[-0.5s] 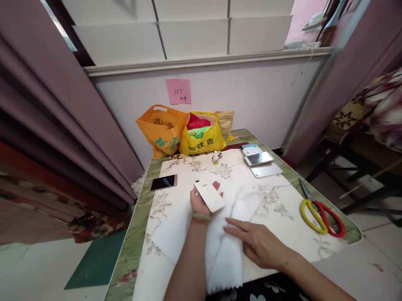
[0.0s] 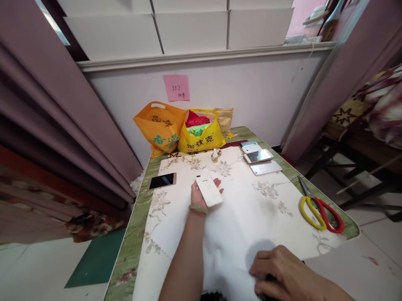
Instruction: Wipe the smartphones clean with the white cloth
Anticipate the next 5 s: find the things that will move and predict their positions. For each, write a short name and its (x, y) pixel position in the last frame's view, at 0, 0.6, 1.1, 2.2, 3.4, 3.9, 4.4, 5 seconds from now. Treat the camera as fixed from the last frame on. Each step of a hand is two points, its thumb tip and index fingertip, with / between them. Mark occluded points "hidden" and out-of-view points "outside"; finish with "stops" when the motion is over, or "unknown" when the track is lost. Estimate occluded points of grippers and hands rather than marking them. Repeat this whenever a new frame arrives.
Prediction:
white smartphone with black screen: (209, 191) (215, 192) (215, 193) (217, 198) (220, 204) (218, 202) (196, 187) (214, 194)
white cloth: (231, 237) (238, 237) (233, 243) (230, 244) (233, 241) (232, 232) (231, 224) (231, 217)
left hand: (199, 179)/(210, 176) (200, 183)/(213, 176) (208, 190)/(223, 187) (210, 191)/(226, 188) (209, 191)/(226, 190) (207, 188)/(220, 187) (187, 173)/(199, 176) (204, 183)/(215, 181)

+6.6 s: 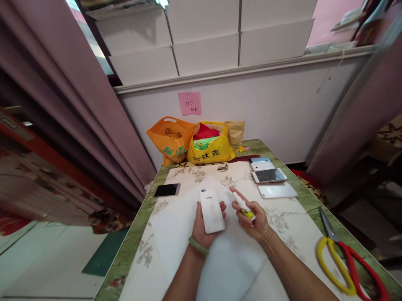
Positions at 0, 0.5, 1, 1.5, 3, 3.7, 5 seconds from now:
white smartphone with black screen: (212, 210) (213, 212) (215, 213) (217, 214) (207, 210) (219, 214) (208, 211)
small spray bottle: (245, 209) (234, 209) (234, 211) (231, 214) (226, 216) (236, 208) (224, 221)
left hand: (202, 203)/(215, 199) (202, 203)/(220, 202) (206, 204)/(222, 203) (208, 204)/(221, 200) (195, 207)/(212, 202) (207, 205)/(226, 206) (198, 206)/(215, 202)
right hand: (246, 203)/(233, 190) (230, 210)/(228, 194) (230, 215)/(229, 201) (228, 218)/(225, 204) (225, 221)/(221, 206) (233, 211)/(231, 198) (225, 227)/(219, 213)

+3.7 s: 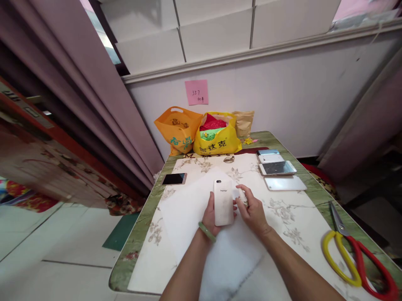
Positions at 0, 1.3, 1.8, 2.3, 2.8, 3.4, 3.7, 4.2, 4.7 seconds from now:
white smartphone with black screen: (224, 201) (213, 199) (214, 199) (214, 200) (213, 199) (215, 199) (214, 202) (211, 206) (214, 204)
white cloth: (226, 240) (226, 240) (226, 240) (226, 240) (226, 240) (223, 235) (220, 240) (216, 250) (215, 244)
small spray bottle: (241, 196) (228, 208) (235, 198) (235, 163) (224, 162) stops
left hand: (213, 192)/(231, 195) (204, 194)/(221, 190) (204, 193)/(219, 189) (204, 193)/(219, 191) (204, 192)/(219, 190) (206, 191)/(220, 189) (206, 193)/(221, 192) (209, 201)/(221, 198) (211, 201)/(226, 198)
right hand: (238, 199)/(237, 187) (230, 214)/(223, 201) (236, 203)/(237, 185) (233, 166)/(237, 161) (224, 168)/(227, 159) (276, 211)/(285, 220) (271, 218)/(279, 219) (223, 217)/(218, 207) (214, 218)/(217, 194)

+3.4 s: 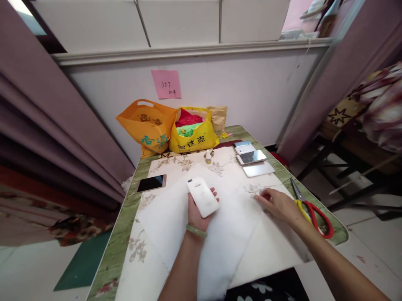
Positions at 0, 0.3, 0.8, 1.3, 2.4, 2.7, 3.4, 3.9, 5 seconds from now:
white smartphone with black screen: (202, 196) (202, 199) (200, 204) (203, 202) (204, 211) (202, 206) (204, 204) (200, 201) (203, 207)
white cloth: (217, 230) (214, 235) (213, 246) (210, 241) (212, 245) (213, 253) (217, 243) (211, 248) (212, 244)
left hand: (193, 190)/(206, 185) (192, 192)/(208, 188) (197, 199)/(208, 194) (200, 199)/(213, 193) (202, 199)/(213, 192) (197, 201)/(211, 198) (203, 203)/(205, 196) (194, 201)/(202, 197) (198, 202)/(206, 196)
right hand: (258, 195)/(265, 201) (255, 202)/(260, 202) (215, 212)/(208, 204) (205, 215)/(206, 191) (207, 206)/(202, 189) (214, 238)/(200, 226) (245, 201)/(240, 201) (216, 217)/(208, 205) (201, 208)/(204, 186)

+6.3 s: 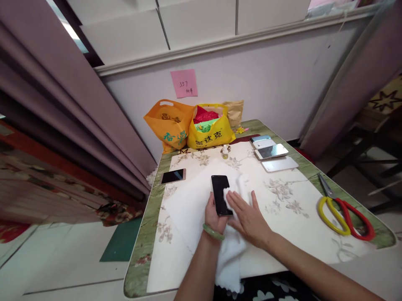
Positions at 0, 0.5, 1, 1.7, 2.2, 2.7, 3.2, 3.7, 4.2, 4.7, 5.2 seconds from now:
white smartphone with black screen: (221, 195) (225, 198) (226, 203) (223, 193) (234, 192) (224, 197) (221, 195) (222, 199) (230, 188) (225, 190) (208, 176)
white cloth: (231, 234) (232, 234) (232, 233) (233, 232) (239, 227) (240, 217) (239, 220) (238, 226) (241, 224) (237, 222) (221, 222)
left hand: (215, 192)/(223, 189) (219, 191)/(227, 187) (217, 191)/(226, 185) (213, 191)/(225, 188) (216, 190)/(224, 186) (204, 193)/(214, 188) (205, 188)/(214, 184) (205, 189)/(217, 185) (218, 187)/(223, 185) (218, 191)/(217, 193) (209, 198)/(198, 187)
right hand: (228, 220)/(226, 195) (224, 200)/(225, 180) (221, 197)/(219, 180) (242, 210)/(236, 206) (270, 192)/(266, 195) (275, 193)/(277, 194) (251, 283)/(239, 261) outside/(240, 294) (278, 202)/(286, 204) (274, 204)/(289, 210) (227, 181)/(226, 182)

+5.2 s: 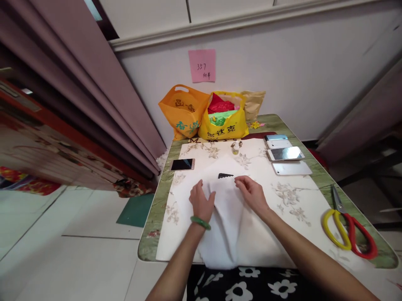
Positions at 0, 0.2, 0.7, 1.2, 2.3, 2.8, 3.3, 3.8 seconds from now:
white smartphone with black screen: (225, 177) (225, 177) (222, 188) (217, 190) (213, 192) (217, 190) (215, 193) (221, 188)
white cloth: (224, 216) (228, 219) (231, 220) (226, 223) stops
left hand: (216, 192)/(206, 180) (224, 206)/(210, 190) (229, 209)/(216, 196) (218, 210)/(205, 196) stops
right hand: (236, 181)/(234, 180) (226, 191)/(222, 187) (239, 193)/(236, 189) (224, 199)/(219, 190) (219, 195)/(218, 179) (222, 193)/(220, 179) (222, 195)/(220, 180) (231, 199)/(226, 186)

